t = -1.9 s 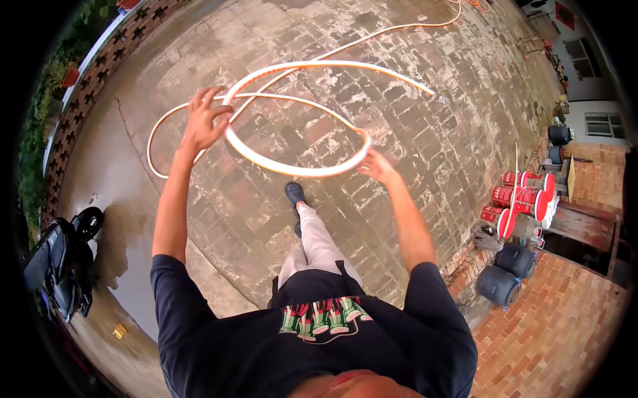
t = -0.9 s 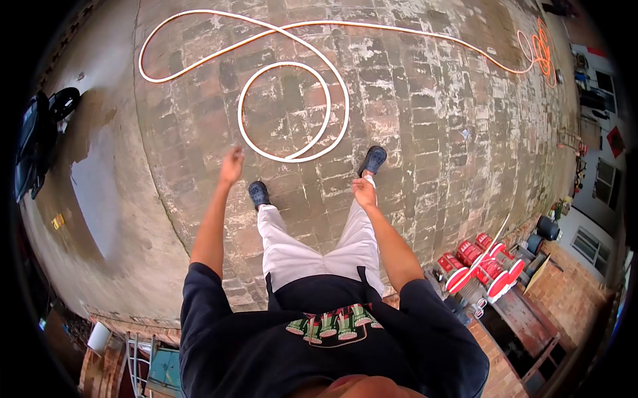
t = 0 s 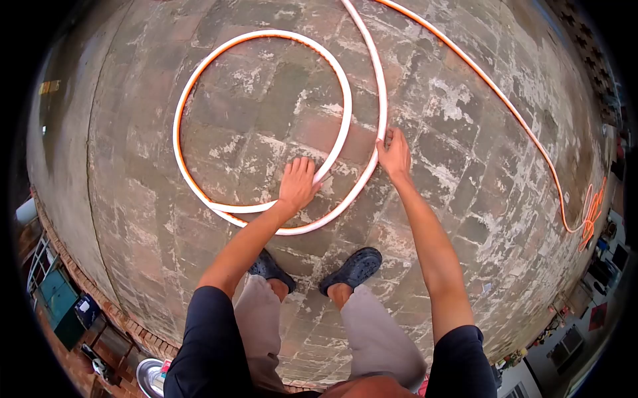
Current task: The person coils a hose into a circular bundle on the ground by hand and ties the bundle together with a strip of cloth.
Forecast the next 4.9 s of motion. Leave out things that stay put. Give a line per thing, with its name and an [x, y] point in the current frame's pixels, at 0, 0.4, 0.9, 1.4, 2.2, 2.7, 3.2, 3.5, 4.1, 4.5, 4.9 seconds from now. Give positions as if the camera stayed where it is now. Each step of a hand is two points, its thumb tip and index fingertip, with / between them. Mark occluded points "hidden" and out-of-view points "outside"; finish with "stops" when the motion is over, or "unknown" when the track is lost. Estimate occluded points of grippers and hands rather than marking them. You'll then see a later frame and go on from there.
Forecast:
orange and white hose: [346, 117] [357, 142] [359, 143] [415, 139] [442, 178] [373, 164] [379, 165] [390, 177] [368, 169] [369, 167] [369, 147]
left hand: [318, 179]/[313, 166] [312, 225]/[322, 214] [264, 237]/[276, 222] [266, 181]/[275, 172] [279, 179]/[261, 164] [221, 124]/[230, 105] [224, 121]/[226, 101] [221, 112]/[228, 96] [331, 69]/[317, 53] [370, 77]/[333, 53] [404, 98]/[414, 73]
right hand: [381, 143]/[391, 133] [371, 136]/[382, 121] [353, 135]/[375, 110] [414, 191]/[428, 183] [428, 211]/[427, 208] [305, 253]/[309, 251] [381, 137]/[393, 129] [389, 192]/[400, 184] [355, 220]/[371, 214] [356, 220]/[372, 212] [325, 233]/[336, 221]

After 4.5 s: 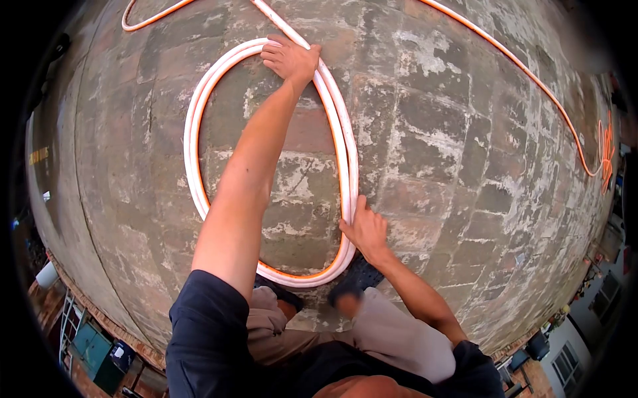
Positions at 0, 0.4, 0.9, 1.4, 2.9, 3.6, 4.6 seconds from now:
orange and white hose: [347, 154] [339, 131] [315, 134] [305, 127] [398, 119] [393, 135] [310, 148]
left hand: [320, 50]/[269, 38] [366, 60]/[367, 28] [256, 243]/[281, 242] [237, 252]/[235, 223] [205, 163]/[215, 153] [290, 224]/[298, 206] [284, 221]/[269, 195]
right hand: [345, 221]/[362, 207] [311, 244]/[322, 227] [350, 191]/[351, 178] [366, 117]/[385, 104] [318, 251]/[317, 225] [366, 203]/[355, 195] [341, 143]/[317, 134]

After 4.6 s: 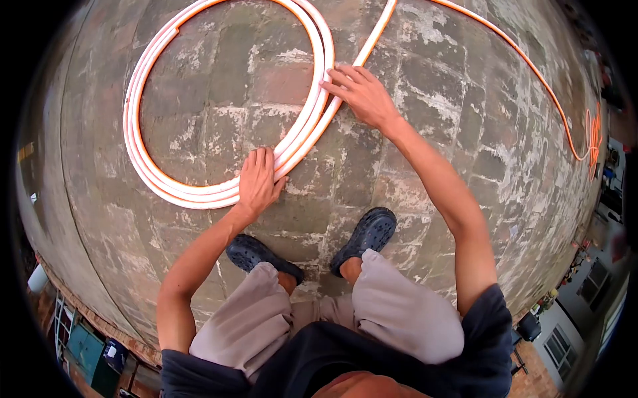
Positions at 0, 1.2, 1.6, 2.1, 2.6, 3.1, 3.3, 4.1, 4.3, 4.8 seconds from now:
orange and white hose: [319, 98] [246, 123] [244, 121] [246, 126] [244, 117] [248, 126] [252, 126] [247, 119] [238, 128] [248, 124]
left hand: [287, 177]/[272, 149] [178, 182]/[172, 165] [309, 162]/[308, 147] [304, 209]/[311, 195] [252, 157]/[233, 137] [254, 168]/[243, 155] [264, 177]/[247, 162] [267, 181]/[256, 156] [267, 179]/[257, 156] [265, 181]/[243, 154]
right hand: [350, 94]/[328, 83] [361, 116]/[354, 105] [392, 78]/[384, 66] outside [384, 51]/[397, 46] [317, 36]/[326, 34] [299, 20]/[302, 17] [229, 56]/[215, 37] [166, 103]/[141, 108] [334, 81]/[332, 59]

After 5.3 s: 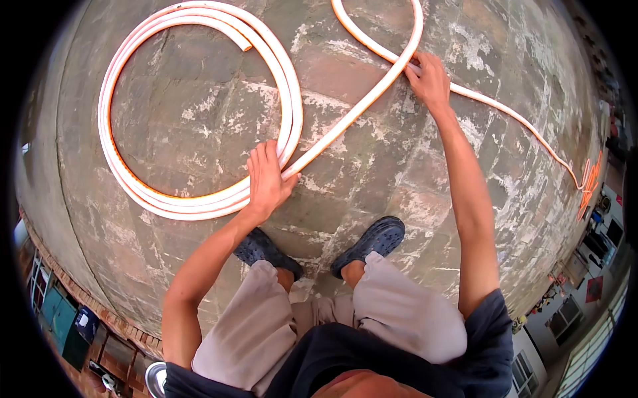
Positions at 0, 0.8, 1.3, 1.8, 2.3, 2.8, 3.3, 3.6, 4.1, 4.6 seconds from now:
orange and white hose: [292, 109] [304, 111] [296, 127] [296, 120] [295, 114] [303, 106] [305, 107] [329, 114] [431, 125] [435, 130]
left hand: [295, 174]/[279, 142] [292, 177]/[283, 149] [295, 179]/[285, 151] [291, 178]/[284, 153] [292, 180]/[283, 152] [296, 156]/[271, 138] [273, 30]/[218, 40] [330, 46]/[282, 32] [415, 164]/[421, 131] [417, 161]/[423, 116]

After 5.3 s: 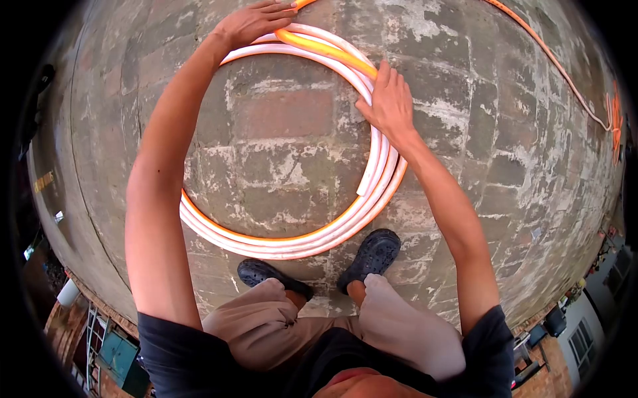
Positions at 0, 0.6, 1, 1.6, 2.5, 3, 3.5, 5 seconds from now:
orange and white hose: [386, 154] [469, 160] [522, 193] [522, 235] [507, 264] [496, 267] [500, 261] [462, 103]
left hand: [279, 35]/[293, 23] [413, 49]/[409, 32] [451, 54]/[471, 48] [498, 84]/[517, 85] [546, 139]/[554, 130] [519, 113]/[523, 115] outside [461, 75]/[475, 72]
right hand: [364, 99]/[389, 63] [472, 131]/[507, 119] [496, 210]/[518, 221] [464, 263]/[476, 281] [482, 265]/[489, 268] [471, 274]/[477, 274] [470, 263]/[479, 272] [520, 163]/[532, 156]

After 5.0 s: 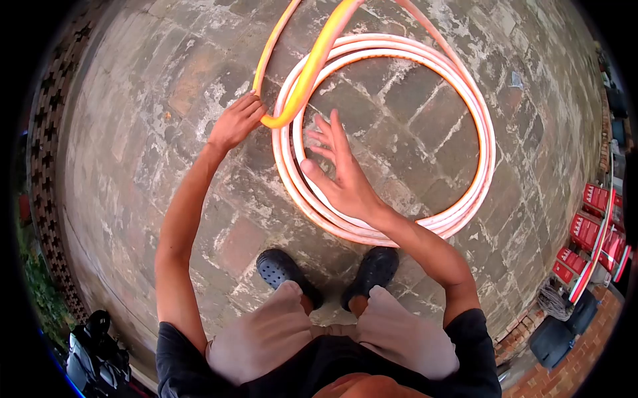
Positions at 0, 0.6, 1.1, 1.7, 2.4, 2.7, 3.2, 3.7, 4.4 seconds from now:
orange and white hose: [289, 134] [288, 131] [295, 133] [279, 145] [324, 151] [333, 167] [368, 243] [359, 229] [356, 227]
left hand: [263, 124]/[266, 108] [259, 180]/[246, 184] [226, 133]/[216, 132] [159, 97]/[167, 97] [304, 148]/[326, 150] [286, 157]/[319, 152] [293, 157]/[297, 170] [283, 161]/[269, 144] [310, 178]/[299, 151]
right hand: [305, 165]/[339, 110] [295, 153]/[282, 124] [306, 158]/[293, 138] [311, 136]/[292, 118] [299, 130]/[263, 111] [341, 151]/[349, 168] [431, 226]/[444, 228] [457, 174]/[475, 171] [464, 243]/[470, 244]

